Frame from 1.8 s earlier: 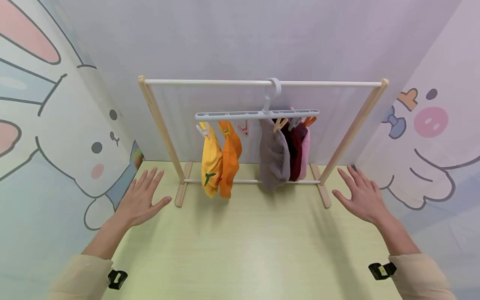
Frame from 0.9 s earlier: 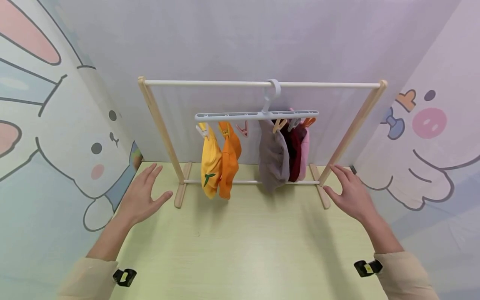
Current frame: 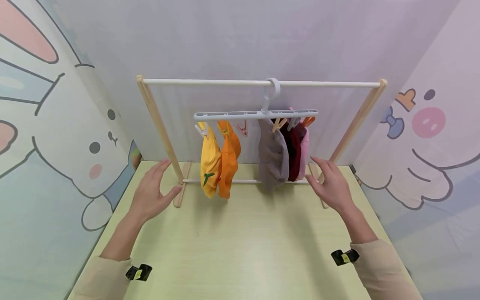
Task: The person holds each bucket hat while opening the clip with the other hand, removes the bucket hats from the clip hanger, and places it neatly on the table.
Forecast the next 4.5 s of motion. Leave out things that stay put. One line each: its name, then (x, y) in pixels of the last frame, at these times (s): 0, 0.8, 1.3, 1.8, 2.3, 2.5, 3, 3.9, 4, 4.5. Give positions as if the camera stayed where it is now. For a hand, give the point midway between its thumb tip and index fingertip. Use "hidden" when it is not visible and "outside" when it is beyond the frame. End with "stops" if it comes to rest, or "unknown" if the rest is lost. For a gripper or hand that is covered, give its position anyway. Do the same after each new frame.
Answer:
yellow bucket hat: (211, 164) (211, 164) (211, 164) (211, 164) (211, 164) (211, 164) (210, 164) (212, 168) (212, 168) (212, 174)
left hand: (172, 175) (184, 171) (192, 175) (197, 173) (201, 168) (203, 166) (207, 164) (206, 170) (206, 171) (207, 175)
right hand: (313, 168) (291, 160) (274, 160) (259, 160) (246, 157) (242, 155) (233, 149) (218, 142) (215, 142) (209, 141)

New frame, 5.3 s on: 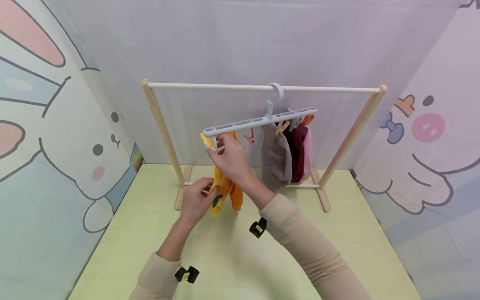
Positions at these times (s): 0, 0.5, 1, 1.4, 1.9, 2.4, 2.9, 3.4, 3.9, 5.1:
yellow bucket hat: (221, 183) (222, 187) (222, 188) (222, 190) (222, 191) (223, 192) (223, 194) (216, 199) (208, 202) (173, 215)
left hand: (218, 187) (220, 191) (219, 191) (218, 189) (217, 188) (218, 188) (217, 188) (210, 192) (201, 195) (165, 206)

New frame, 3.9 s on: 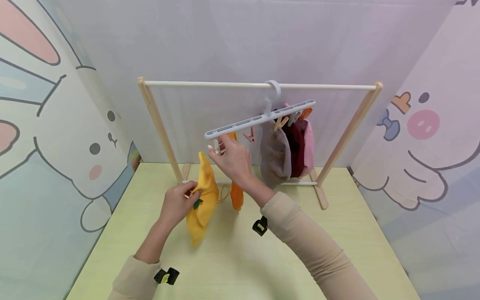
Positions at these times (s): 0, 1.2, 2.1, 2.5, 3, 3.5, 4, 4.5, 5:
yellow bucket hat: (205, 199) (170, 213) (146, 218) (147, 216) (151, 209) (148, 197) (126, 212) (123, 216) (123, 218)
left hand: (199, 192) (162, 204) (136, 203) (136, 204) (140, 206) (140, 210) (142, 212) (149, 215) (151, 217)

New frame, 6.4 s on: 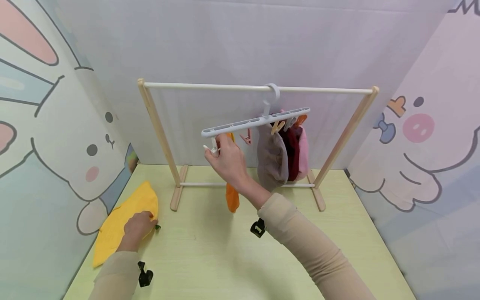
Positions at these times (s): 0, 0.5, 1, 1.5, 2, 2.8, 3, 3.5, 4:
yellow bucket hat: (120, 222) (130, 227) stops
left hand: (149, 223) (145, 222) (147, 216) (151, 210) (157, 202) (172, 193) (177, 191) (193, 187) (211, 185)

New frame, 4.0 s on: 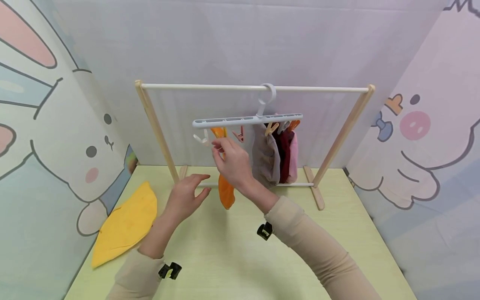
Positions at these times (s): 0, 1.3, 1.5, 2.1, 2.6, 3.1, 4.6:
orange bucket hat: (226, 187) (226, 187) (226, 187) (225, 164) (224, 165) (223, 165) (226, 171)
left hand: (207, 185) (221, 173) (223, 172) (223, 168) (220, 170) (218, 177) (225, 185)
right hand: (212, 147) (233, 137) (234, 138) (234, 139) (232, 139) (228, 137) (220, 135)

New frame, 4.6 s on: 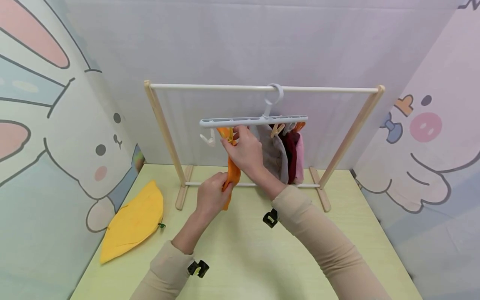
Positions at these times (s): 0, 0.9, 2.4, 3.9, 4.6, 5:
orange bucket hat: (233, 171) (232, 174) (234, 190) (220, 196) (209, 201) (200, 204)
left hand: (231, 185) (228, 183) (227, 181) (218, 187) (204, 193) (195, 197)

